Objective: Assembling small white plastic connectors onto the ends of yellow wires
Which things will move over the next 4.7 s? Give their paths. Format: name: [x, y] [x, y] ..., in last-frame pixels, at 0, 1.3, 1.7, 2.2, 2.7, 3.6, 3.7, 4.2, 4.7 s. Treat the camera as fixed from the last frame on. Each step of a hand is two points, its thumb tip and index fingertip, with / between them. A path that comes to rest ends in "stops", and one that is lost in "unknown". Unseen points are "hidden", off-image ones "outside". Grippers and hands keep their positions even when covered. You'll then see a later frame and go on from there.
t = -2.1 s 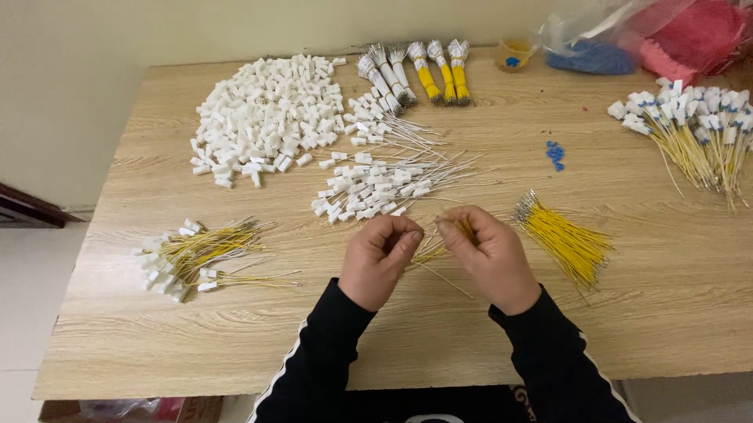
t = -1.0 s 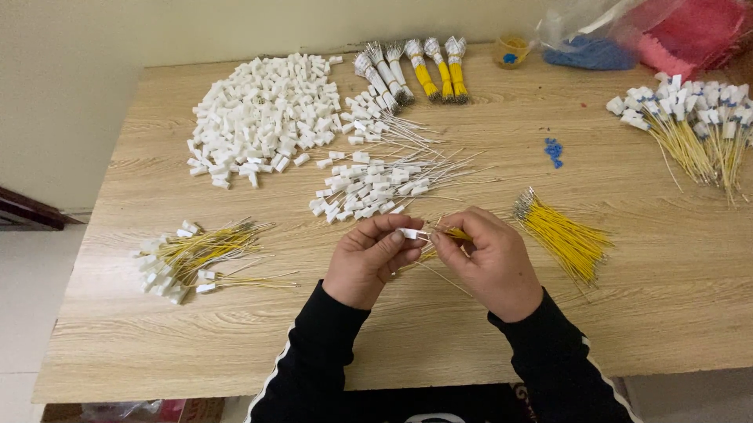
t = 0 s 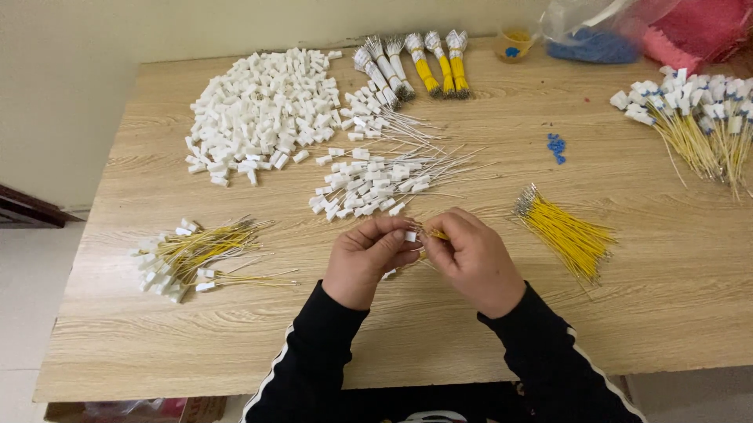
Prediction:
small bunch of yellow wires: [438, 234] [483, 211] [471, 213] [453, 219] [445, 227] [447, 231] [447, 230] [441, 230] [450, 219]
white connector with wire: hidden hidden [421, 201] [407, 224] [412, 228] [413, 228] [412, 227] [415, 231] [378, 242]
left hand: [403, 235]/[410, 226] [420, 198]/[419, 190] [421, 212]/[428, 200] [413, 225]/[415, 224] [409, 227]/[410, 221] [404, 228]/[407, 213] [404, 228]/[406, 213] [406, 230]/[409, 221] [397, 241]/[401, 228]
right hand: [427, 237]/[424, 235] [470, 208]/[465, 206] [454, 209]/[450, 217] [438, 213]/[435, 229] [425, 226]/[423, 228] [429, 234]/[432, 228] [427, 231]/[428, 226] [431, 234]/[429, 231] [445, 226]/[440, 223]

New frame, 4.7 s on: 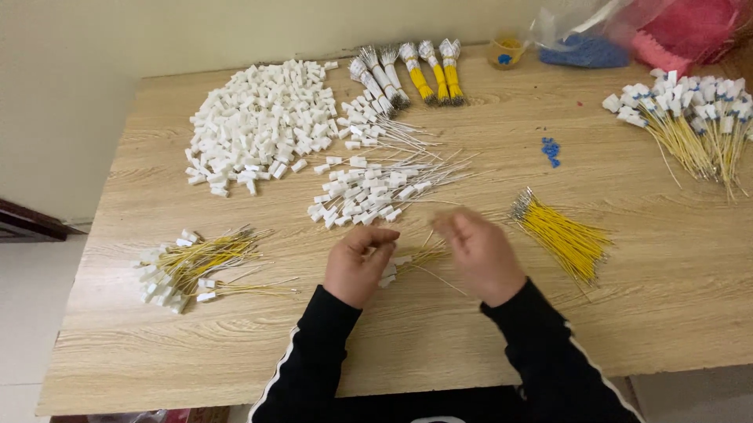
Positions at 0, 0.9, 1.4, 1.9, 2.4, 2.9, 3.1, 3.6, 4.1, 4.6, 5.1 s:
small bunch of yellow wires: [445, 223] [461, 221] [444, 229] [438, 228] [448, 230] [445, 235] [443, 233] [432, 231] [477, 199] [490, 206] [474, 213]
white connector with wire: [374, 248] [392, 243] hidden hidden hidden hidden hidden hidden hidden hidden hidden
white connector with wire: hidden hidden [413, 222] [409, 225] [404, 230] [407, 232] [408, 232] [409, 235] [391, 243] hidden hidden
left hand: [394, 246]/[397, 233] [378, 206]/[377, 197] [411, 227]/[411, 214] [412, 228]/[410, 224] [397, 227]/[404, 216] [397, 221]/[406, 222] [399, 219]/[406, 222] [401, 226]/[405, 230] [393, 236]/[387, 230] [420, 189]/[416, 183] [421, 196]/[420, 187]
right hand: [440, 230]/[435, 227] [445, 217]/[438, 213] [433, 228]/[429, 230] [423, 229]/[422, 227] [428, 229]/[427, 227] [427, 237]/[432, 233] [426, 234]/[429, 232] [425, 238]/[425, 236] [469, 198]/[455, 200] [482, 207]/[478, 209] [464, 212]/[460, 216]

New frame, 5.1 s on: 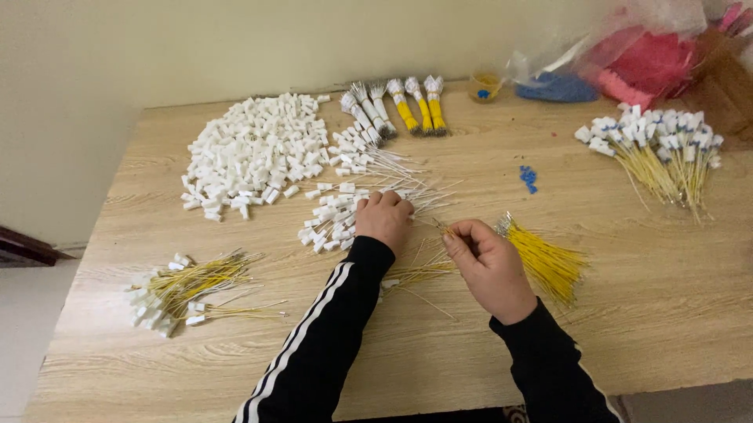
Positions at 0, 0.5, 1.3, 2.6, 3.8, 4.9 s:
small bunch of yellow wires: [456, 236] [438, 243] [427, 255] [421, 254] [400, 264] [427, 249]
white connector with wire: [408, 215] [397, 234] [391, 252] [395, 258] hidden hidden
left hand: [410, 221]/[409, 212] [399, 235]/[404, 226] [390, 249]/[394, 252] [387, 250]/[389, 246] [395, 219]/[393, 214] [386, 221]/[387, 207]
right hand: [448, 236]/[445, 239] [427, 245]/[423, 242] [411, 258]/[407, 252] [409, 260]/[410, 258] [402, 268]/[392, 263] [416, 247]/[411, 247]

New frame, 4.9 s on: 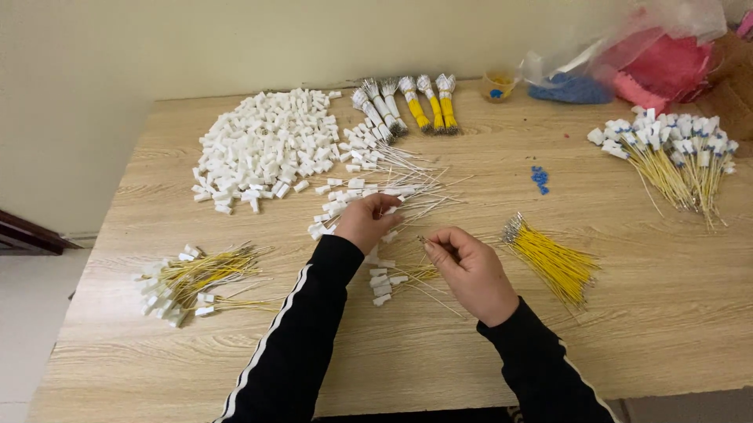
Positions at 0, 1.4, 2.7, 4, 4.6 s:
small bunch of yellow wires: [440, 247] [440, 255] [433, 264] [438, 240] [417, 261]
white connector with wire: [387, 209] [395, 258] [404, 265] [388, 269] hidden
left hand: [397, 219]/[398, 204] [398, 257]/[402, 257] [395, 261]/[403, 254] [391, 268]/[392, 260] [392, 263]/[389, 248]
right hand: [429, 244]/[424, 244] [427, 249]/[422, 254] [420, 269]/[421, 265] [432, 239]/[422, 231] [411, 264]/[405, 258]

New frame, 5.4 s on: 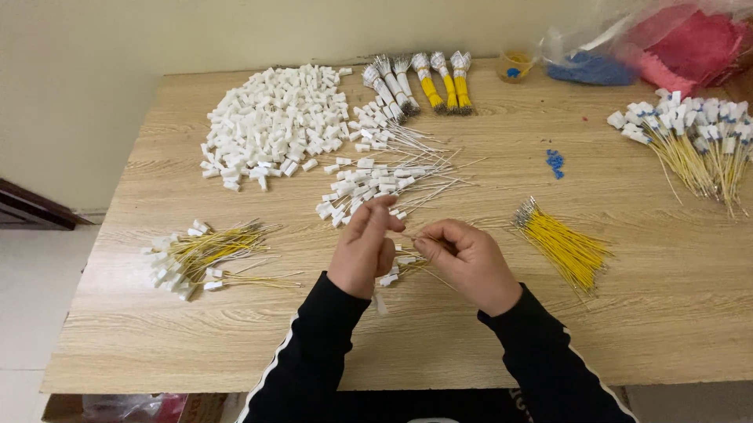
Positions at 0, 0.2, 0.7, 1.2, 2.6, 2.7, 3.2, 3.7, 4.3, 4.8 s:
small bunch of yellow wires: [433, 243] [412, 277] [416, 254] [433, 235] [442, 246] [440, 247] [432, 246] [429, 241] [423, 246] [441, 233]
white connector with wire: [380, 303] [388, 289] [396, 268] [402, 230] [405, 244] [406, 246] [407, 249] [402, 244] [395, 243] [393, 242]
left hand: [379, 206]/[394, 199] [346, 190]/[389, 177] [370, 193]/[382, 186] [401, 238]/[401, 220] [397, 244]/[405, 234] [397, 245]/[406, 235] [399, 248]/[404, 240] [395, 246]/[400, 239] [395, 263]/[395, 254] [365, 216]/[361, 204]
right hand: [417, 242]/[415, 240] [393, 279]/[391, 278] [406, 263]/[402, 260] [426, 238]/[420, 230] [423, 247]/[422, 241] [425, 244]/[418, 238] [420, 244]/[420, 247] [418, 239]/[419, 244] [419, 244]/[413, 246] [430, 229]/[432, 230]

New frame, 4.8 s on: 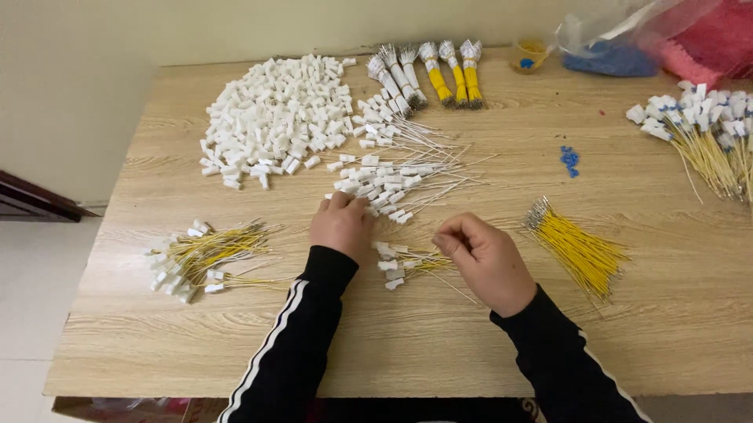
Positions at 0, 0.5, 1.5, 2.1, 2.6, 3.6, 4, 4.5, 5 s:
white connector with wire: hidden [369, 210] [410, 248] [411, 252] [412, 256] [413, 250] [414, 245] [404, 244] hidden
small bunch of yellow wires: hidden hidden hidden hidden hidden hidden hidden [549, 216] [565, 208]
left hand: [369, 216]/[365, 203] [381, 219]/[374, 199] [402, 252]/[408, 238] [403, 256]/[410, 245] [402, 257]/[411, 248] [403, 251]/[412, 241] [403, 250]/[409, 242] [398, 249]/[403, 242] [391, 226]/[389, 214]
right hand: [438, 235]/[440, 235] [433, 236]/[430, 233] [433, 251]/[436, 255] [435, 251]/[442, 257] [441, 256]/[445, 258] [439, 249]/[438, 249] [435, 246]/[439, 246] [516, 237]/[525, 230] [556, 200]/[563, 203]

